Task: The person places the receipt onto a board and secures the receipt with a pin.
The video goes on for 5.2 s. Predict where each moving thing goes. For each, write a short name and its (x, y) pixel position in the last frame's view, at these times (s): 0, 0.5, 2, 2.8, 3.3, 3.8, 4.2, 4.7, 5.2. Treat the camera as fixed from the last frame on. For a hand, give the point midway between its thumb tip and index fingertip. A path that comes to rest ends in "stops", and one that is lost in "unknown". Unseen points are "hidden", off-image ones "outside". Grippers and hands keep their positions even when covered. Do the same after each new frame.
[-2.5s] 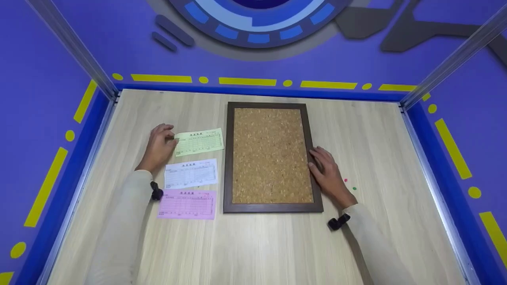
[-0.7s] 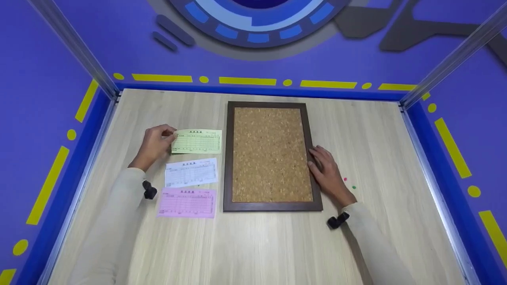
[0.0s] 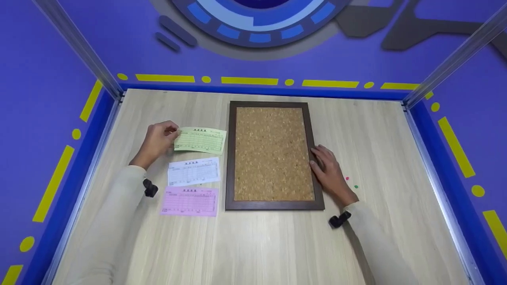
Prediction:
green paper receipt: (200, 140) (200, 138) (206, 135) (212, 137) (217, 138) (223, 139) (228, 140) (235, 140) (240, 142)
left hand: (182, 135) (182, 133) (188, 132) (193, 134) (198, 134) (203, 134) (209, 135) (215, 136) (221, 137)
right hand: (313, 158) (313, 158) (313, 158) (311, 156) (303, 153) (295, 151) (292, 151) (288, 149) (285, 148)

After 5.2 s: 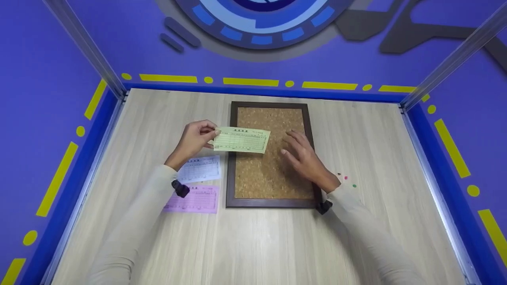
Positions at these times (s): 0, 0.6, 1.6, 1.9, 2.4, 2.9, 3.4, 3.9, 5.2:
green paper receipt: (242, 140) (246, 138) (255, 137) (256, 137) (260, 136) (265, 136) (270, 136) stops
left hand: (223, 135) (226, 135) (234, 135) (235, 135) (240, 132) (244, 132) (248, 131) (250, 131) (253, 130)
right hand: (285, 147) (280, 146) (281, 148) (283, 149) (286, 148) (290, 150) (294, 148) stops

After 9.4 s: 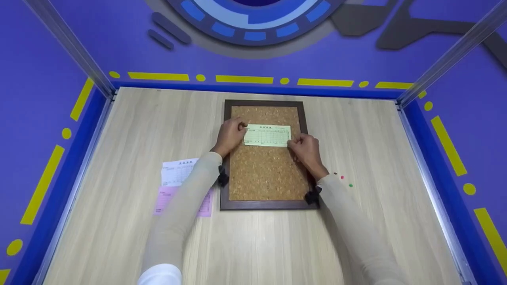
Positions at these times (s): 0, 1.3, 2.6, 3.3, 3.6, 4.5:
right hand: (295, 147) (309, 142) (317, 147) (326, 155) (329, 157) (337, 163)

